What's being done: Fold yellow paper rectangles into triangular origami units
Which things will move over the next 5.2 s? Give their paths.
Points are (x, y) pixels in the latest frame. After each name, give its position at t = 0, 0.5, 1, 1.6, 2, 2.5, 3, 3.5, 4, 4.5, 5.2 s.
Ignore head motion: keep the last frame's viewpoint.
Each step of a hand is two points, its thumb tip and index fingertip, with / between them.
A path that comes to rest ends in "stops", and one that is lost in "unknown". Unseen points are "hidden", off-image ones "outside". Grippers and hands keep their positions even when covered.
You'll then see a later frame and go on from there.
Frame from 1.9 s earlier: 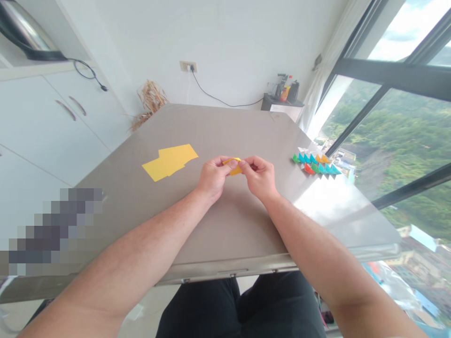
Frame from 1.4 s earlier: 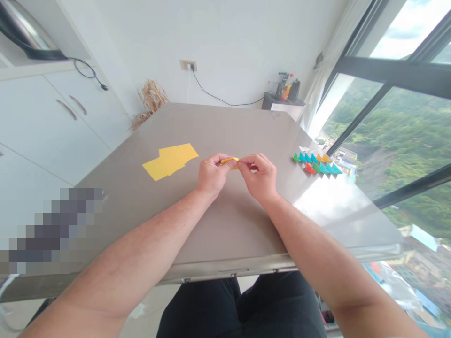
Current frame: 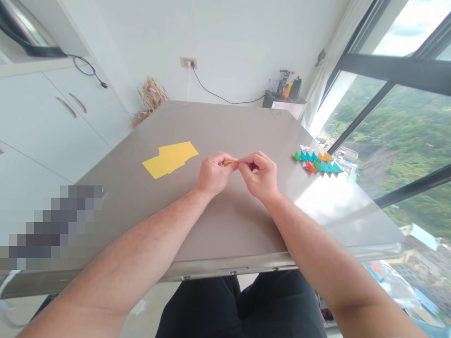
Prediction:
small folded yellow paper: (230, 161) (233, 162) (234, 163) (238, 165) (239, 163) (240, 163) (237, 162) (237, 164) (238, 164) (237, 161) (242, 160)
left hand: (242, 162)/(239, 164) (239, 159)/(237, 160) (244, 159)/(238, 162) (244, 160)/(240, 163) (243, 162)/(238, 167) (242, 162)/(239, 166) (240, 162)/(235, 167) (239, 163)/(234, 165) (239, 167)/(233, 166) (237, 162)/(231, 153) (241, 161)/(237, 155)
right hand: (244, 165)/(239, 168) (244, 163)/(242, 166) (240, 160)/(240, 162) (244, 158)/(245, 163) (243, 158)/(245, 160) (247, 155)/(245, 160) (242, 159)/(244, 165) (243, 161)/(245, 166) (244, 163)/(240, 157) (246, 164)/(239, 157) (241, 165)/(246, 161)

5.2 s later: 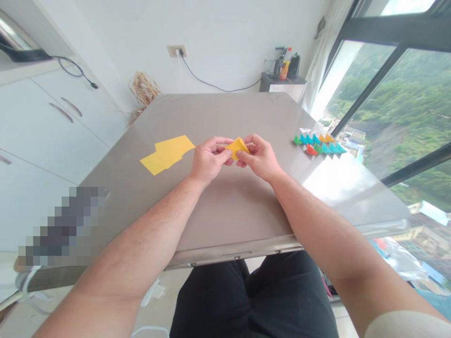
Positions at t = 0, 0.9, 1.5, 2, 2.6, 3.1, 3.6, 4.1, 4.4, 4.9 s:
left hand: (237, 149)/(232, 143) (231, 149)/(230, 144) (230, 148)/(230, 144) (226, 149)/(229, 144) (224, 149)/(225, 146) (230, 148)/(222, 141) (235, 150)/(231, 150) (235, 148)/(228, 147) (239, 152)/(234, 150) (240, 151)/(233, 152)
right hand: (237, 153)/(242, 148) (244, 152)/(237, 147) (246, 153)/(237, 147) (244, 153)/(236, 147) (242, 152)/(237, 151) (241, 154)/(233, 144) (231, 152)/(236, 154) (233, 150)/(237, 154) (233, 152)/(238, 153) (235, 148)/(238, 153)

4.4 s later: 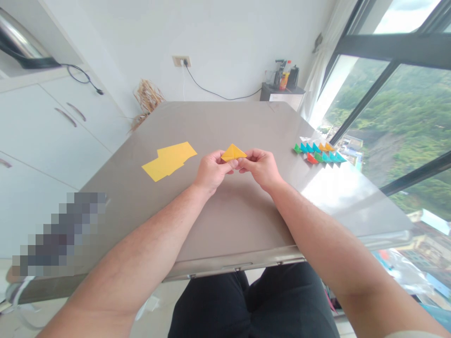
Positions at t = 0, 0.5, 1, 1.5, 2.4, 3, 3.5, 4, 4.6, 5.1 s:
small folded yellow paper: (233, 153) (233, 153) (237, 153) (242, 154) (242, 154) (245, 157) (238, 156) (235, 150) (237, 160) (241, 162)

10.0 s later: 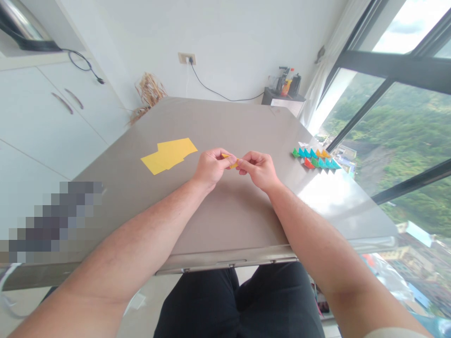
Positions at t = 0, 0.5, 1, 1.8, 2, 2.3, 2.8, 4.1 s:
small folded yellow paper: (231, 161) (232, 156) (232, 158) (237, 164) (237, 165) (238, 165) (237, 157) (239, 168)
left hand: (238, 158)/(235, 161) (236, 158)/(233, 160) (238, 160)/(234, 156) (236, 162)/(238, 155) (236, 165)/(239, 155) (236, 164)/(238, 155) (235, 159)/(235, 151) (238, 169)/(231, 171)
right hand: (236, 161)/(241, 168) (241, 152)/(240, 164) (236, 164)/(237, 166) (238, 164)/(237, 162) (242, 166)/(237, 161) (244, 165)/(243, 161) (238, 160)/(235, 163) (244, 166)/(244, 171)

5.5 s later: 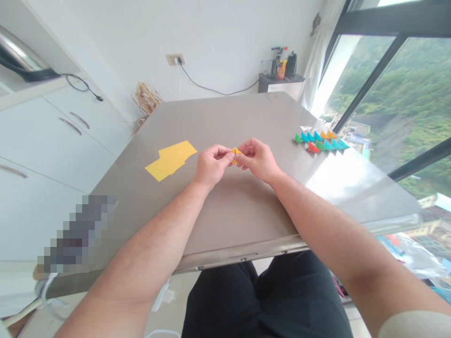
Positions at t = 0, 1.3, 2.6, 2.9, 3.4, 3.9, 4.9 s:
right hand: (230, 155)/(240, 153) (238, 152)/(240, 156) (242, 151)/(242, 155) (239, 156)/(241, 160) (240, 151)/(242, 157) stops

